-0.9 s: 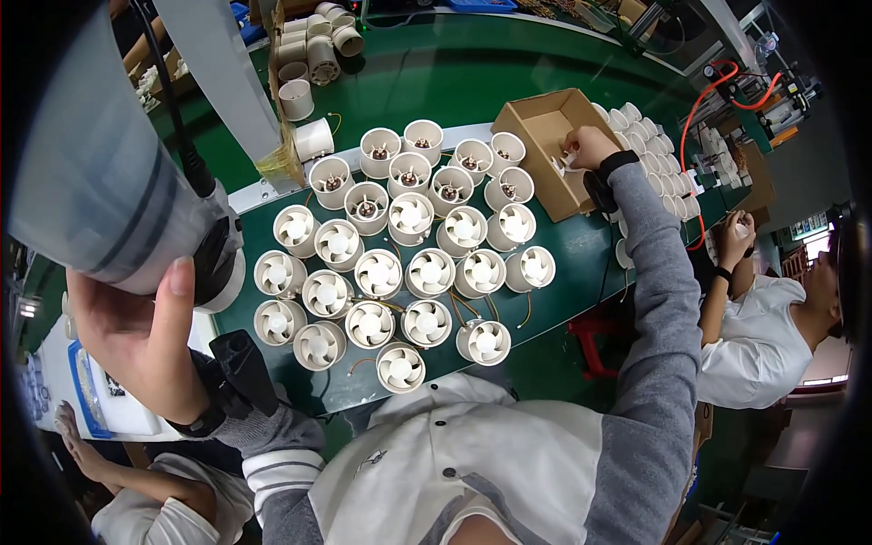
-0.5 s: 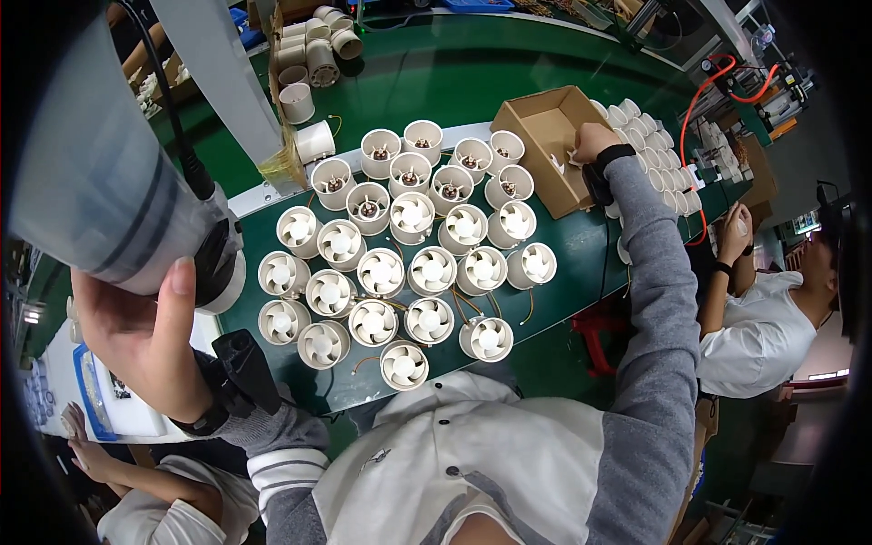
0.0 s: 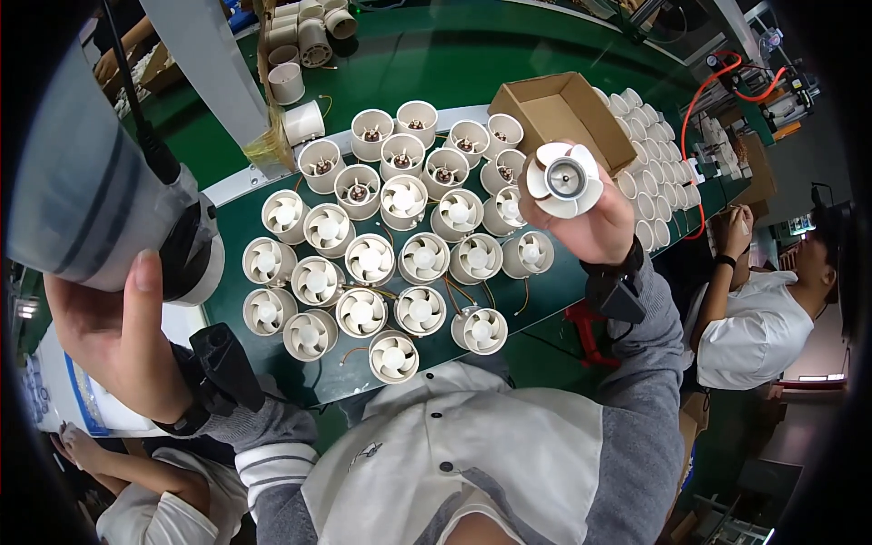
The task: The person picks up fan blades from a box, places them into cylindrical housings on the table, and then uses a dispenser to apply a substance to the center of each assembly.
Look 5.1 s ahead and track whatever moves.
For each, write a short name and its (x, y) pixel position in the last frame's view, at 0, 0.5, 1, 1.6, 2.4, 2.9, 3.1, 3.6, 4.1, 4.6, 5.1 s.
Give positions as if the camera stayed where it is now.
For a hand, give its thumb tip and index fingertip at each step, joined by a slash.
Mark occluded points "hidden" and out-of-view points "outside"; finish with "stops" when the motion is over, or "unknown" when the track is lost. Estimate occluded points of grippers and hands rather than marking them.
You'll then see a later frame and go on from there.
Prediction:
translucent dispenser with green lid: (95, 188) (116, 186) (103, 203) (86, 198) (91, 194) (101, 201) (107, 202) (108, 201) (97, 205) (99, 179) (105, 154)
white plastic fan blade: (564, 178) (461, 166) (439, 170) stops
white plastic fan blade: hidden hidden hidden hidden (581, 104) (514, 154) (512, 166) stops
open brown cardboard box: (561, 125) (561, 125) (561, 125) (561, 125) (561, 125) (561, 125) (561, 125) (561, 125) (561, 125) (561, 125) (625, 83)
left hand: (136, 248)/(87, 206) (136, 254)/(91, 202) (137, 268)/(86, 215) (145, 259)/(80, 204) (129, 248)/(83, 209) (119, 256)/(85, 219) (126, 252)/(91, 212) (129, 254)/(93, 219) (128, 264)/(87, 225) (147, 242)/(99, 203) (187, 225)/(117, 174)
right hand: (592, 183)/(547, 154) (477, 171)/(468, 151) (452, 172)/(447, 160) (492, 147)/(490, 138) (597, 106)/(561, 86) (530, 162)/(519, 138) (524, 171)/(516, 156) (516, 170)/(510, 160) (556, 159)/(549, 143) (555, 166)/(562, 163) (653, 212)/(658, 195)

